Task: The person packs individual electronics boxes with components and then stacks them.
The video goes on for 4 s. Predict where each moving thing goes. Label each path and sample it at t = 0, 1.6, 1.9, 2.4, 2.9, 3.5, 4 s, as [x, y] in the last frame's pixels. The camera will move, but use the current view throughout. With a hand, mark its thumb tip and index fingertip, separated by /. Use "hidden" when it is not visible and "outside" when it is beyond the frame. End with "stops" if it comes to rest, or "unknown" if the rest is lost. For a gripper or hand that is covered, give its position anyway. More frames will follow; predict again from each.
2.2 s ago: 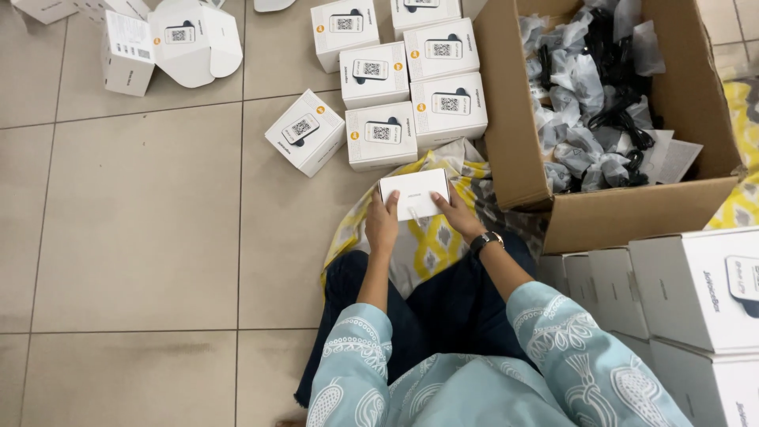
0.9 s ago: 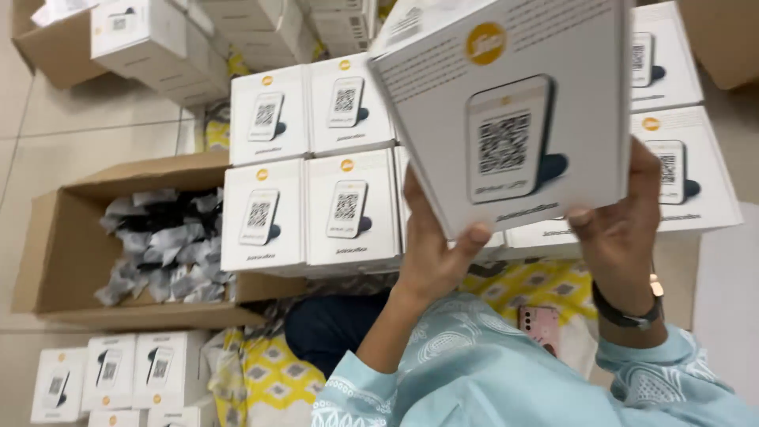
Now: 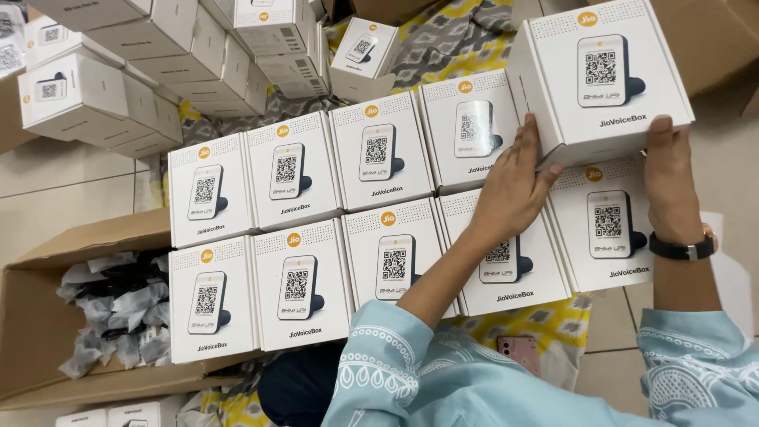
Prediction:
left hand: [560, 163]/[524, 116] outside outside outside outside outside outside

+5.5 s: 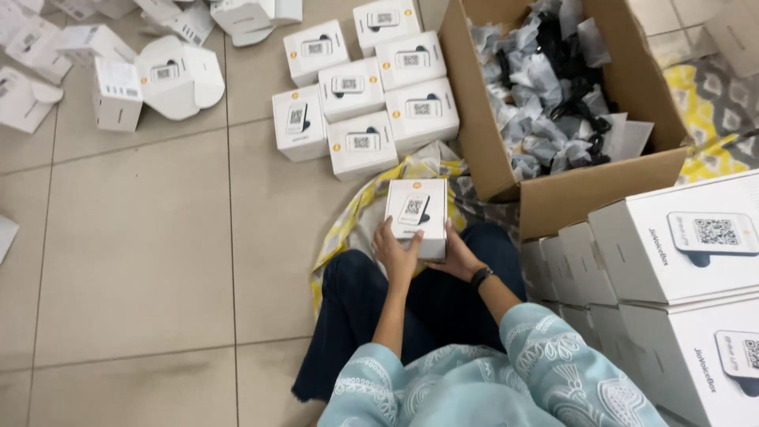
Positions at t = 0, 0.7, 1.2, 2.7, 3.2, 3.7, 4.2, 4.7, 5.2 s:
left hand: [426, 237]/[395, 219] [407, 238]/[404, 244] [395, 247]/[404, 254] [413, 234]/[414, 193] [411, 226]/[413, 196] [412, 234]/[415, 218] [432, 245]/[434, 238] [425, 240]/[427, 237] [428, 226]/[428, 231]
right hand: [448, 222]/[427, 231] [441, 217]/[423, 238] [454, 246]/[433, 261] [425, 267]/[426, 252] [425, 270]/[423, 251] [427, 266]/[425, 255] [432, 276]/[428, 252] [435, 276]/[428, 250] [428, 269]/[431, 230]

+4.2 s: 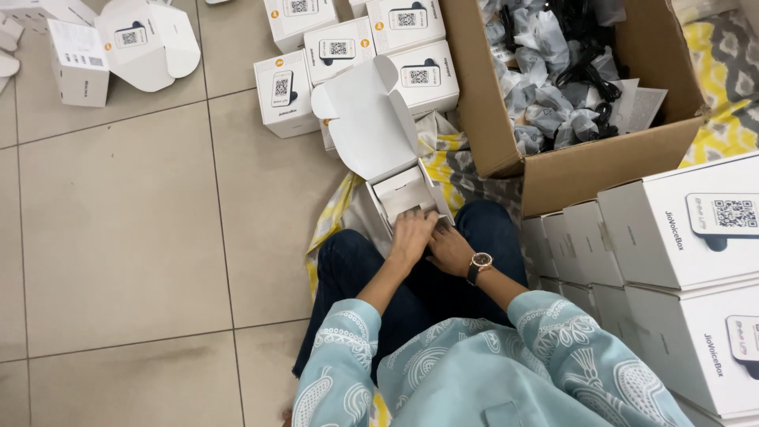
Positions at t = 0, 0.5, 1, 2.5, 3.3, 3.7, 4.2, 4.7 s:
white JioVoiceBox box: [407, 202] [406, 202] [407, 206] [401, 206] [394, 192] [391, 198] stops
left hand: [428, 226]/[429, 219] [420, 221]/[422, 217] [423, 205]/[422, 210] [401, 211]/[400, 201] [420, 184]/[422, 176] [499, 151]/[502, 121] [512, 159]/[515, 131] [520, 160]/[519, 139]
right hand: [429, 259]/[423, 233] [432, 259]/[423, 232] [424, 252]/[426, 212] [407, 235]/[421, 219] [424, 215]/[426, 200] [485, 110]/[486, 93] [487, 89]/[487, 80] [486, 141]/[506, 118]

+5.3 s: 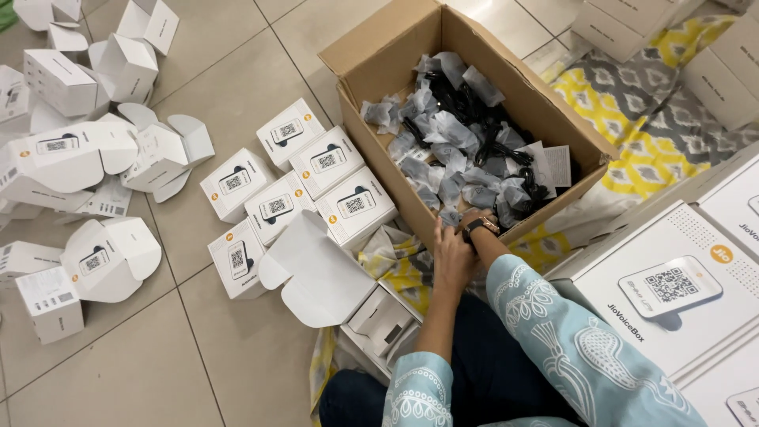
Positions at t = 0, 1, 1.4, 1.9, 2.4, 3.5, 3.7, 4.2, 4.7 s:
coiled black cable: hidden hidden hidden hidden [388, 369] [397, 342] stops
plastic-wrapped power adapter: hidden hidden hidden [423, 191] [406, 355] [429, 369] [402, 395] [387, 399] [422, 353]
left hand: [485, 254]/[477, 238] [484, 271]/[468, 263] [487, 273]/[474, 266] [499, 272]/[476, 234] [368, 365]/[389, 344] [419, 383]/[427, 371] [406, 380]/[411, 365] [391, 375]/[397, 356] [404, 373]/[408, 367]
right hand: [439, 223]/[465, 208] [478, 179]/[497, 173] [485, 191]/[498, 189] [412, 191]/[430, 182] [399, 378]/[393, 369] [432, 380]/[420, 360] [416, 425]/[389, 412] [407, 426]/[380, 417] [434, 340]/[430, 323]

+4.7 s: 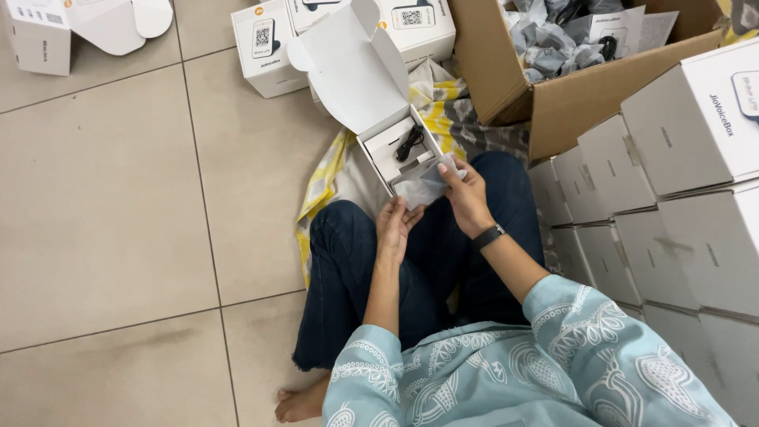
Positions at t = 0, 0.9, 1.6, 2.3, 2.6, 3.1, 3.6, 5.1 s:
plastic-wrapped power adapter: [425, 185] [389, 204] [427, 146] [406, 153] [405, 154] [404, 153] [391, 153] hidden
left hand: [401, 200]/[406, 199] [385, 199]/[394, 194] [443, 143]/[416, 138] [408, 167]/[399, 140] [406, 165]/[394, 139] [406, 162]/[391, 137] [394, 165]/[394, 166] [399, 176]/[389, 142]
right hand: [444, 167]/[443, 156] [411, 206]/[416, 159] [431, 213]/[432, 157] [430, 218]/[429, 156] [430, 220]/[429, 158] [429, 217]/[430, 156] [424, 221]/[421, 178] [427, 218]/[417, 190]

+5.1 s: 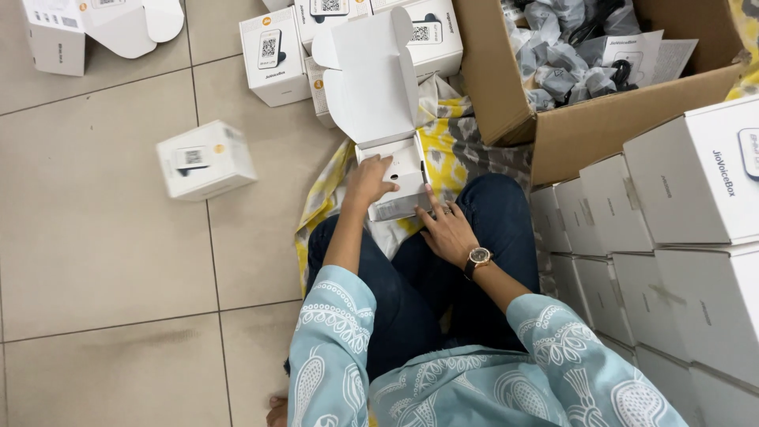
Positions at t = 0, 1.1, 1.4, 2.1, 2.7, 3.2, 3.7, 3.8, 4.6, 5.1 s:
left hand: [398, 191]/[389, 157] [398, 204]/[393, 147] [399, 204]/[393, 149] [396, 172]/[395, 142] [369, 134]/[345, 117] [391, 208]/[386, 203] [404, 204]/[384, 193] [406, 207]/[385, 195] [358, 237]/[348, 231] [392, 200]/[379, 209]
right hand: [424, 235]/[416, 206] [425, 233]/[420, 208] [426, 232]/[420, 208] [427, 231]/[418, 208] [429, 232]/[415, 202] [433, 181]/[441, 162] [440, 175]/[440, 170] [437, 178]/[435, 175] [443, 204]/[438, 201] [427, 183]/[433, 189]

